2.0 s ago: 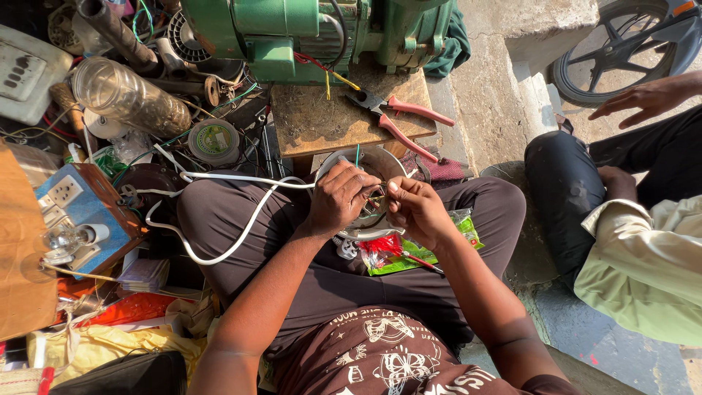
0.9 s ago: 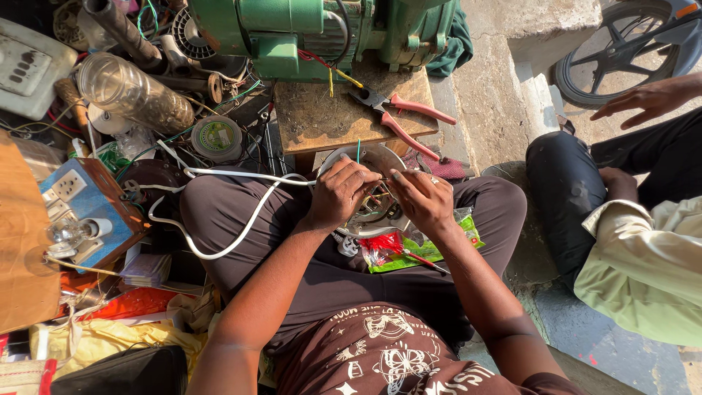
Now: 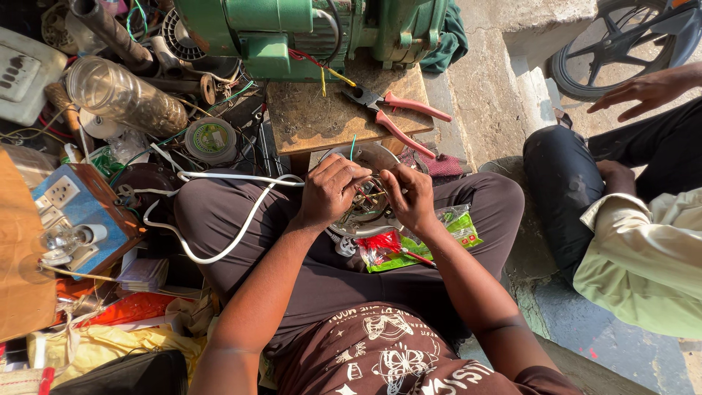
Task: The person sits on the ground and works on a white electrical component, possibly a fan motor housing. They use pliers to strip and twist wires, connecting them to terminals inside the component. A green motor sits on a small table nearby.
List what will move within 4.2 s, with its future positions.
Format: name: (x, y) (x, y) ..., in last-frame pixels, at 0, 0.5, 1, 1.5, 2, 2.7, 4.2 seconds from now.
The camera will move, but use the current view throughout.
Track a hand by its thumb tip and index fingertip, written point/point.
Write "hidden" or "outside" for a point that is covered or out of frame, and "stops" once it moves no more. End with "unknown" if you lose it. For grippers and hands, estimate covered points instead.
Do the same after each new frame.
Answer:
left hand: (370, 177)/(367, 171) (365, 172)/(363, 166) (375, 192)/(380, 178) (369, 178)/(368, 171) (373, 185)/(372, 176) (373, 185)/(376, 175) (378, 210)/(374, 204)
right hand: (381, 174)/(388, 184) (372, 200)/(371, 192) (387, 193)/(388, 187) (406, 188)/(412, 181) (398, 190)/(395, 181) (373, 246)/(369, 235) (406, 209)/(407, 199)

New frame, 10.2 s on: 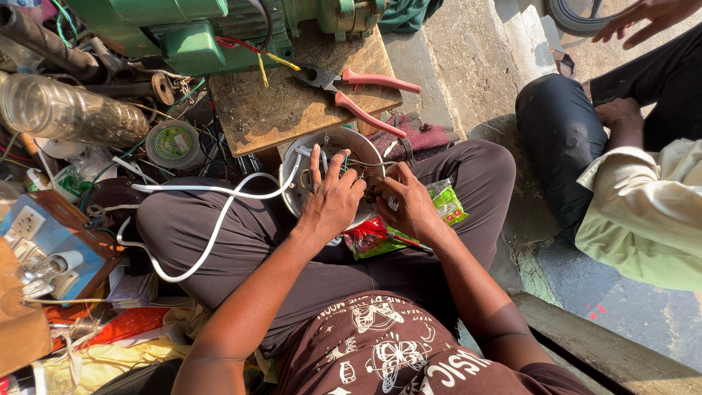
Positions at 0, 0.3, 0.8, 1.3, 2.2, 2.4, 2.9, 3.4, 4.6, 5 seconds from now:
right hand: (380, 204)/(377, 191) (380, 204)/(378, 191) (381, 204)/(378, 190) (382, 203)/(378, 190) (381, 205)/(378, 192) (382, 204)/(373, 187) (381, 205)/(373, 189) (380, 207)/(371, 193) (365, 213)/(379, 183) (360, 225)/(374, 186)

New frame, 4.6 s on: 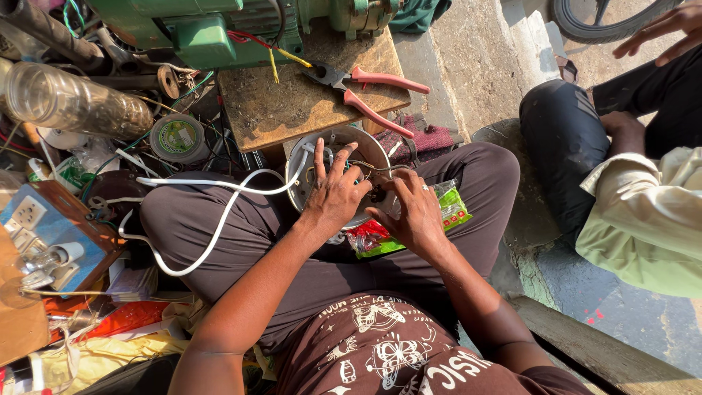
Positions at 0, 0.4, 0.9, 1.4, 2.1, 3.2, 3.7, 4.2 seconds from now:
left hand: (359, 186)/(361, 188) (358, 189)/(360, 192) (362, 187)/(360, 184) (370, 193)/(367, 177) (367, 186)/(368, 176) (362, 198)/(371, 163) (378, 235)/(356, 222) (385, 225)/(357, 211)
right hand: (369, 213)/(383, 183) (363, 225)/(378, 186) (356, 234)/(373, 189) (358, 233)/(376, 187) (361, 229)/(374, 189) (368, 200)/(368, 190) (376, 202)/(370, 194) (373, 197)/(369, 190)

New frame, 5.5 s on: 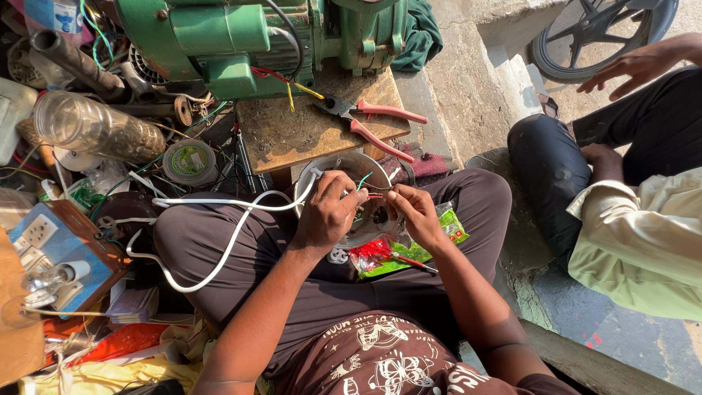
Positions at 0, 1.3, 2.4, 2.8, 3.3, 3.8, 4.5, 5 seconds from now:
right hand: (385, 192)/(390, 207) (376, 201)/(378, 207) (377, 201)/(381, 199) (375, 212)/(394, 202) (388, 192)/(390, 218) (373, 202)/(383, 207) (376, 202)/(393, 212) (383, 213)/(402, 200)

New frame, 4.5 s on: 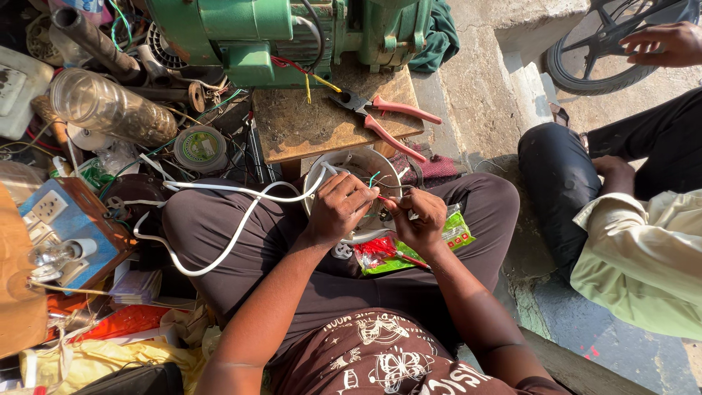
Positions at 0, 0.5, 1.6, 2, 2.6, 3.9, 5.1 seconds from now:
left hand: (373, 198)/(376, 190) (371, 193)/(372, 192) (383, 203)/(384, 196) (383, 208)/(385, 198) (382, 210)/(388, 198) (377, 210)/(378, 206) (376, 210)/(379, 206)
right hand: (386, 199)/(403, 210) (392, 211)/(411, 199) (417, 192)/(417, 186) (396, 206)/(397, 198) (398, 200)/(402, 192) (410, 197)/(409, 185) (409, 197)/(407, 186)

